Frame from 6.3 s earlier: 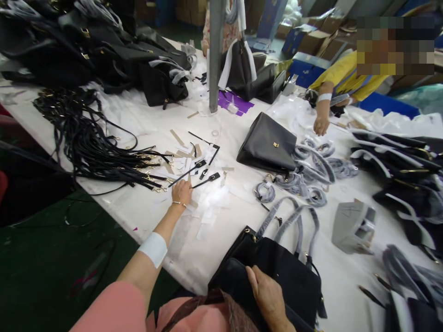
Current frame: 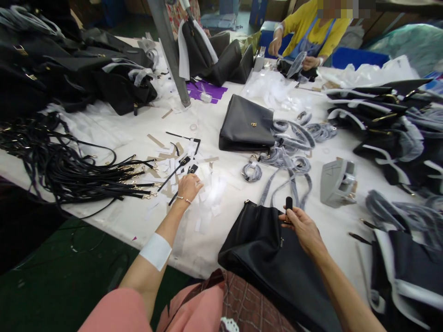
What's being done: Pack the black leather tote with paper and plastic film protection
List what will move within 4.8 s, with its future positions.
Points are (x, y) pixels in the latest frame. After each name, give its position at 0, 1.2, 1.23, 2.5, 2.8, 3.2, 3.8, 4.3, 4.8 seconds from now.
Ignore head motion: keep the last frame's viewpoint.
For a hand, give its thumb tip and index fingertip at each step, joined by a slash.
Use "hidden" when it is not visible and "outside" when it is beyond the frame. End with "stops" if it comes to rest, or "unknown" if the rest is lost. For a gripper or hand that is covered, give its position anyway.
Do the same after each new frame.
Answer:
black leather tote with wrapped handles: (273, 254) (286, 256) (287, 256) (284, 256) stops
white protective paper strip: (199, 187) (270, 206) (270, 206) (255, 226) (255, 228) (259, 230) (261, 228) (259, 227) (262, 224)
left hand: (204, 184)/(199, 184) (283, 202)/(274, 206) (283, 202)/(274, 206) (273, 215)/(265, 220) (269, 222)/(263, 226) (275, 223)/(267, 227) (276, 220)/(268, 225) (275, 219)/(268, 222) (272, 222)/(268, 222)
right hand: (286, 210)/(284, 209) (306, 186)/(305, 189) (305, 188)/(304, 190) (278, 221)/(267, 209) (284, 214)/(278, 220) (279, 216)/(279, 220) (278, 211)/(279, 218) (278, 210)/(279, 221) (278, 208)/(280, 217)

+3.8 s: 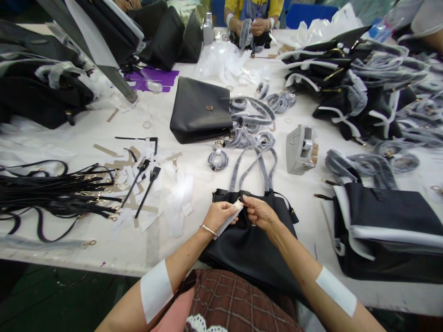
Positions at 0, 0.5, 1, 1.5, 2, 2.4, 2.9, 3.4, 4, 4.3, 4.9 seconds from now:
white protective paper strip: (228, 219) (227, 217) (231, 213) (231, 214) (229, 212) (230, 210) (229, 213) (232, 218) (235, 213) stops
left hand: (240, 207)/(236, 212) (240, 205)/(237, 209) (240, 208)/(238, 208) (242, 205)/(238, 206) (242, 203)/(237, 206) (243, 203)/(239, 205) (246, 197)/(242, 201) (247, 202)/(242, 206) (248, 204)/(242, 205) (248, 200)/(242, 205) (246, 204)/(242, 203)

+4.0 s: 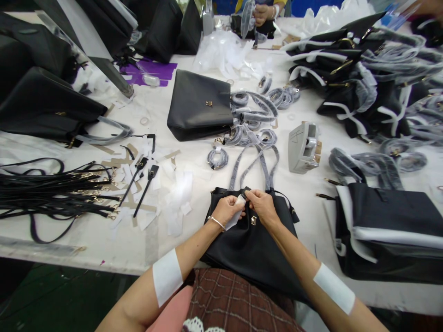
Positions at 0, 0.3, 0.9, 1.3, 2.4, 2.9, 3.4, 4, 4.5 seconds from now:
white protective paper strip: (235, 213) (234, 213) (234, 211) (235, 205) (234, 199) (229, 213) (235, 204) (237, 200) (236, 206)
left hand: (249, 204)/(242, 205) (248, 200)/(242, 205) (246, 204)/(242, 203) (246, 201)/(242, 203) (237, 202)/(237, 200) (241, 204)/(241, 211) (242, 201)/(239, 203) (240, 202)/(238, 198) (245, 205)/(242, 207)

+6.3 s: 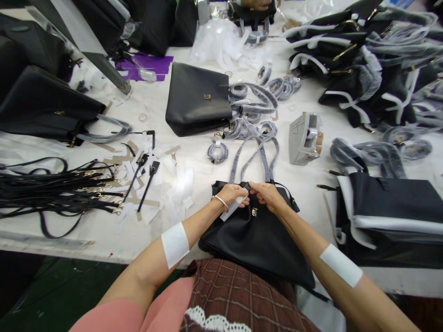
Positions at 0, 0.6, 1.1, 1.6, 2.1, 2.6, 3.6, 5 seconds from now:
black leather tote with wrapped handles: (254, 232) (253, 231) (251, 232) (250, 233) (252, 230) (250, 231) (264, 220) (241, 242)
white protective paper strip: (233, 207) (238, 194) (242, 194) (240, 196) (247, 190) (249, 171) (236, 205) (236, 205)
right hand: (249, 184)/(253, 192) (242, 190)/(246, 200) (247, 185)/(251, 191) (244, 184)/(247, 193) (245, 180)/(247, 186) (245, 178)/(249, 181) (286, 188)/(288, 191) (273, 212)/(270, 207)

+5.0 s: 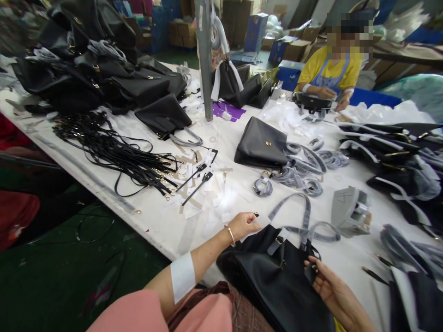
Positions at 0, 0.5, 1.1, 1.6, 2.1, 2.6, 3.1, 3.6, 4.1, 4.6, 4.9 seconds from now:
black leather tote with wrapped handles: (277, 279) (275, 274) (274, 271) (269, 273) (271, 268) (271, 267) (271, 272) (268, 266) stops
black leather tag with thin strap: (200, 185) (200, 185) (200, 185) (205, 181) (215, 196) stops
long white paper strip: hidden hidden hidden hidden (185, 195) (181, 196) (200, 193) (208, 195) hidden hidden hidden
left hand: (258, 226)/(253, 225) (192, 196)/(187, 190) (169, 218)/(170, 212) (207, 199)/(204, 187) (193, 204)/(193, 200) (183, 202)/(181, 204) (198, 205)/(197, 204) (200, 208)/(203, 204) (181, 195)/(182, 190) (177, 194)/(178, 194) (198, 197)/(199, 193)

